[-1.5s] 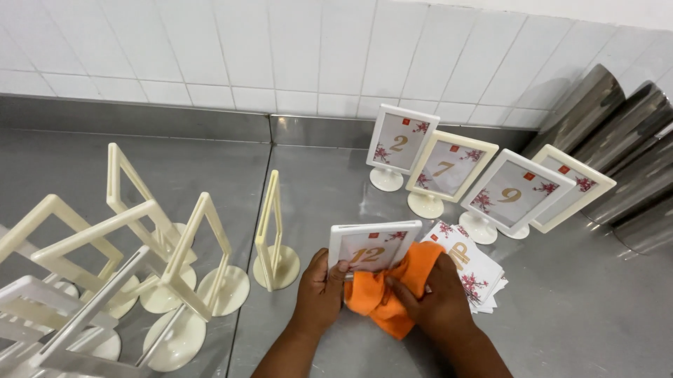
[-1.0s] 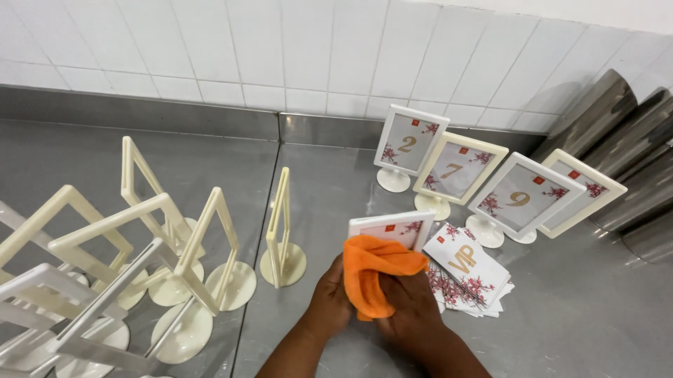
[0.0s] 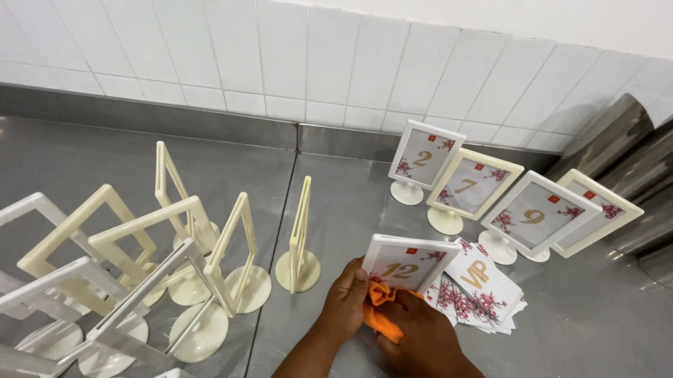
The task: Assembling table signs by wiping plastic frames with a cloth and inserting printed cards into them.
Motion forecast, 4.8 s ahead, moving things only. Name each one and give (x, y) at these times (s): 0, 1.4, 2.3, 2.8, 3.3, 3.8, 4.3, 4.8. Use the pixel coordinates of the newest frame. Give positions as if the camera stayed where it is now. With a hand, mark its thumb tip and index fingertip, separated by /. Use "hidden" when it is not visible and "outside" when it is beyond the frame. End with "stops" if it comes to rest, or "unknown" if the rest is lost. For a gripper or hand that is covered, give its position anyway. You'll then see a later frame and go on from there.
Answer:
white sign frame with number 12: (405, 269) (379, 257) (365, 277) (387, 284) (382, 299) (381, 281) stops
orange cloth: (382, 309) (467, 290) (378, 319) (414, 316) (411, 296) (385, 310) (380, 319) (380, 331)
left hand: (362, 269)/(381, 258) (342, 261)/(366, 253) (348, 273)/(383, 243) (368, 314)/(401, 252) (370, 324)/(419, 285) (345, 304)/(407, 271) (347, 306)/(400, 259) (353, 308)/(395, 257)
right hand: (384, 336)/(377, 305) (493, 273)/(471, 267) (358, 348)/(374, 302) (418, 301)/(424, 277) (407, 311)/(406, 286) (377, 332)/(380, 306) (374, 346)/(367, 321) (375, 347)/(366, 323)

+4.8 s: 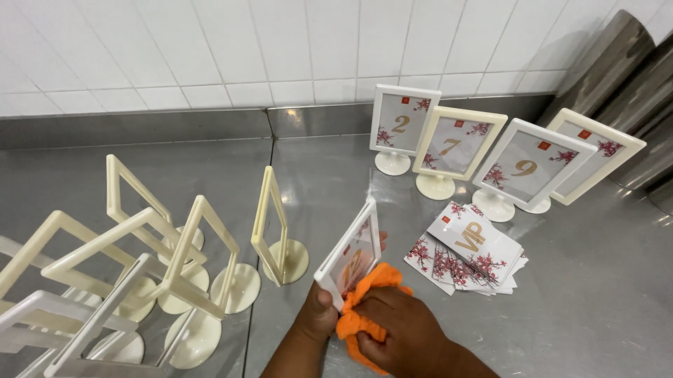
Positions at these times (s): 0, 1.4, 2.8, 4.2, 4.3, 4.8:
white sign frame with number 12: (352, 260) (359, 261) (375, 270) (356, 291) (353, 308) (406, 231)
orange cloth: (370, 310) (385, 330) (404, 289) (368, 273) (349, 294) (359, 292)
left hand: (323, 297)/(373, 233) (333, 305)/(373, 231) (346, 313)/(397, 269) (340, 310)/(390, 278) (331, 311)/(387, 265) (328, 264)/(387, 246)
right hand: (367, 326)/(355, 303) (380, 325)/(375, 315) (430, 221)/(403, 244) (381, 262)/(366, 247) (361, 284)/(346, 271) (361, 332)/(333, 321)

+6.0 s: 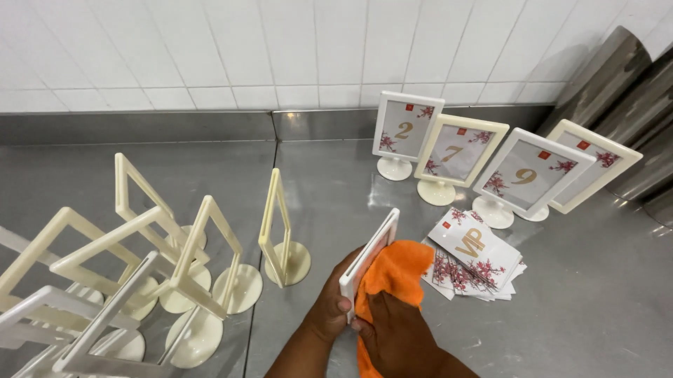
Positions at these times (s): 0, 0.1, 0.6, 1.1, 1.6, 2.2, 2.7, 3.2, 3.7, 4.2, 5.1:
white sign frame with number 12: (369, 260) (373, 261) (374, 265) (384, 273) (408, 276) (402, 170) (388, 152) stops
orange cloth: (391, 286) (390, 294) (347, 340) (370, 334) (372, 340) (367, 332) (370, 322) (366, 329) (406, 321) (410, 309) outside
empty cream sign frame: (274, 226) (274, 226) (274, 226) (274, 226) (274, 226) (274, 226) (274, 226) (274, 226) (274, 226) (274, 226) (329, 292)
left hand: (346, 304)/(388, 243) (347, 307)/(386, 241) (345, 305)/(385, 242) (337, 304)/(389, 269) (316, 273)/(377, 239) (390, 287)/(384, 275) (396, 298)/(384, 289) (390, 280)/(380, 276) (364, 272)/(366, 281) (314, 275)/(264, 259) (324, 346)/(319, 313)
right hand: (355, 325)/(369, 307) (351, 341)/(367, 303) (348, 371)/(337, 360) (399, 298)/(410, 256) (424, 274)/(418, 266) (422, 185)/(421, 181) (405, 170)/(408, 159) (381, 316)/(391, 252) (414, 338)/(407, 308) (413, 314)/(413, 298) outside/(403, 377)

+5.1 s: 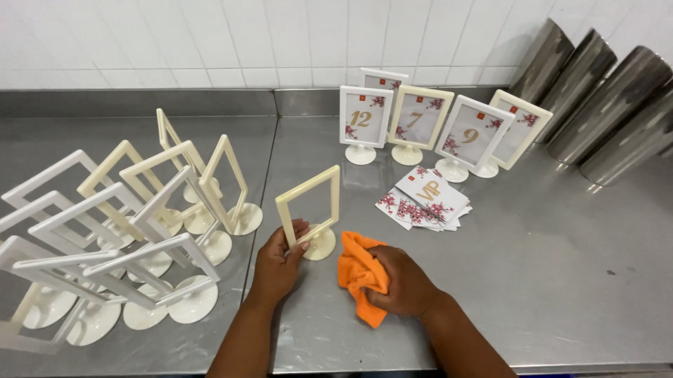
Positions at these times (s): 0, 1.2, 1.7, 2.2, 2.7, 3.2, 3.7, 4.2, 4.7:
orange cloth: (363, 275) (353, 305) (355, 296) (355, 308) stops
empty cream sign frame: (310, 207) (323, 223) (322, 223) (323, 225) (323, 221) (320, 219) (319, 219) (319, 220) (314, 215)
clear plastic sheet: hidden hidden hidden hidden hidden (433, 196) (437, 197) (440, 202) (427, 229)
left hand: (305, 242)/(303, 223) (313, 255)/(315, 238) (313, 252)/(315, 236) (311, 254)/(312, 240) (310, 251)/(311, 244) (309, 249)/(310, 242) (309, 249)/(310, 242) (307, 250)/(308, 242) (302, 250)/(280, 220)
right hand: (367, 289)/(363, 268) (357, 317)/(368, 301) (363, 305)/(356, 279) (408, 240)/(415, 232) (436, 209)/(448, 192) (439, 211)/(441, 205) (427, 216)/(429, 214) (450, 205)/(451, 197) (439, 244)/(444, 240)

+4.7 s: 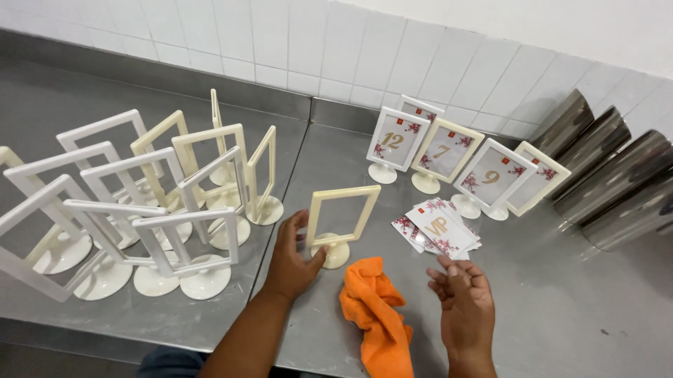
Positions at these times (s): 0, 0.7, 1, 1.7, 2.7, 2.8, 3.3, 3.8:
orange cloth: (375, 313) (375, 313) (375, 313) (419, 325) (382, 293) (372, 288) (381, 291) (382, 285)
clear plastic sheet: (446, 252) (362, 299) (346, 312) (369, 316) (365, 314) stops
left hand: (323, 248)/(307, 216) (357, 296)/(358, 288) (344, 303)/(366, 272) (358, 276)/(396, 281) (361, 272)/(400, 283) (357, 270)/(392, 276) (353, 269)/(389, 271) (359, 271)/(387, 282)
right hand: (455, 269)/(460, 265) (377, 308)/(370, 291) (363, 330)/(366, 292) (414, 332)/(422, 312) (384, 295)/(382, 269) (374, 302)/(371, 275) (383, 293)/(386, 269) (383, 286)/(386, 262)

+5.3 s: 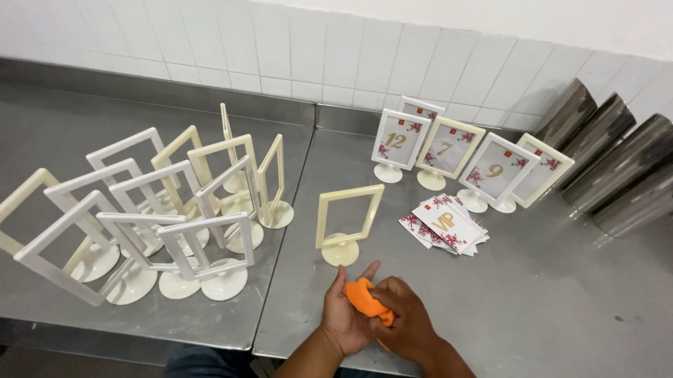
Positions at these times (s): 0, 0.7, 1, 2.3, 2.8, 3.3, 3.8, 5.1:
orange cloth: (368, 300) (381, 317) (380, 317) (385, 313) (393, 308) (372, 310) (429, 284) (437, 264)
clear plastic sheet: (357, 302) (366, 310) (364, 310) (376, 290) (370, 301) (387, 292) (388, 297) (395, 160)
left hand: (343, 266)/(382, 263) (360, 275)/(386, 269) (360, 275)/(387, 269) (353, 270)/(379, 282) (357, 271)/(389, 273) (360, 272)/(388, 268) (354, 271)/(390, 269) (333, 245)/(339, 241)
right hand: (377, 318)/(366, 293) (383, 323)/(381, 297) (383, 324)/(379, 297) (384, 317)/(396, 285) (401, 296)/(403, 277) (366, 342)/(356, 310) (430, 281)/(437, 252) (416, 140)/(416, 134)

